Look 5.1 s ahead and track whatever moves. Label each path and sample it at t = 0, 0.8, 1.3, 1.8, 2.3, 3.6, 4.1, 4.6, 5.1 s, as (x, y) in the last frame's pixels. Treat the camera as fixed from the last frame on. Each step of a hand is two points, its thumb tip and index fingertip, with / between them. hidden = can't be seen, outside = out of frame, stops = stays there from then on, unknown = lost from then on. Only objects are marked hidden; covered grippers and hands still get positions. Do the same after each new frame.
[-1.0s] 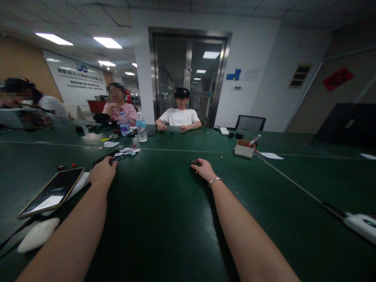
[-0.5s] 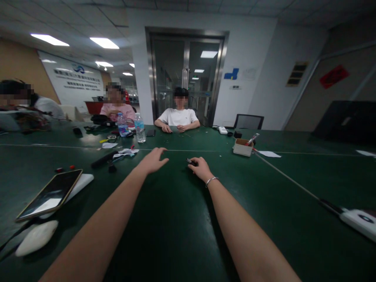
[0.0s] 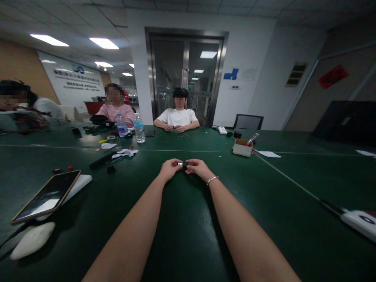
left hand: (182, 166)/(183, 163) (182, 163)/(181, 159) (181, 163)/(181, 159) (177, 158)/(179, 160) (177, 158)/(180, 157) (177, 160)/(179, 160) stops

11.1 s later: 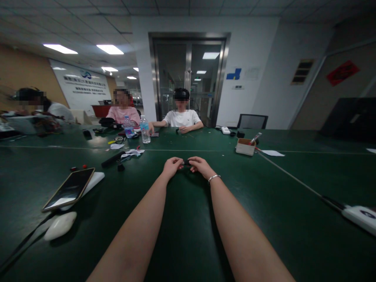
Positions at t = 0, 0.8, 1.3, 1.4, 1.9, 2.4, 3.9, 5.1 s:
right hand: (189, 162)/(188, 160) (190, 162)/(189, 160) (190, 162)/(190, 160) (190, 162)/(189, 160) (190, 163)/(189, 160) (191, 163)/(189, 160) (188, 165)/(187, 162) (183, 169)/(184, 167)

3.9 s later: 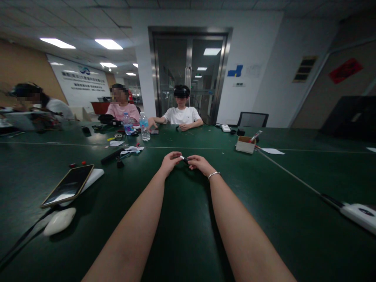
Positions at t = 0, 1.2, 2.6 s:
small black brush with a silver base: (184, 160) (186, 162) (272, 175)
left hand: (183, 158)/(181, 154) (185, 159)/(185, 158) (196, 157)/(193, 153)
right hand: (188, 162)/(187, 159) (183, 167)/(184, 165) (256, 166)/(258, 159)

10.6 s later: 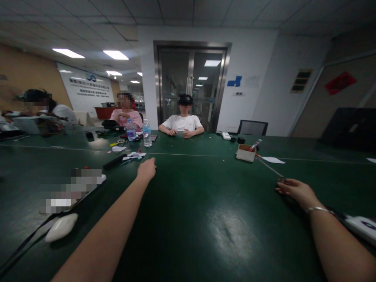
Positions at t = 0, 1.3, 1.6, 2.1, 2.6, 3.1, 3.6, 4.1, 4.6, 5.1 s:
left hand: (156, 166)/(155, 164) (187, 167)/(186, 165) (185, 165)/(186, 167) (184, 164)/(185, 169) (184, 163)/(185, 169) (184, 162)/(185, 171) (185, 161)/(185, 171) (187, 165)/(187, 166) (188, 166)/(187, 168) (187, 164)/(185, 172)
right hand: (277, 184)/(280, 180) (191, 169)/(191, 165) (191, 170)/(191, 165) (191, 170)/(190, 165) (190, 170)/(190, 165) (190, 170)/(190, 165) (190, 169)/(190, 165) (192, 165)/(191, 167) (191, 166)/(191, 168) (190, 168)/(190, 168)

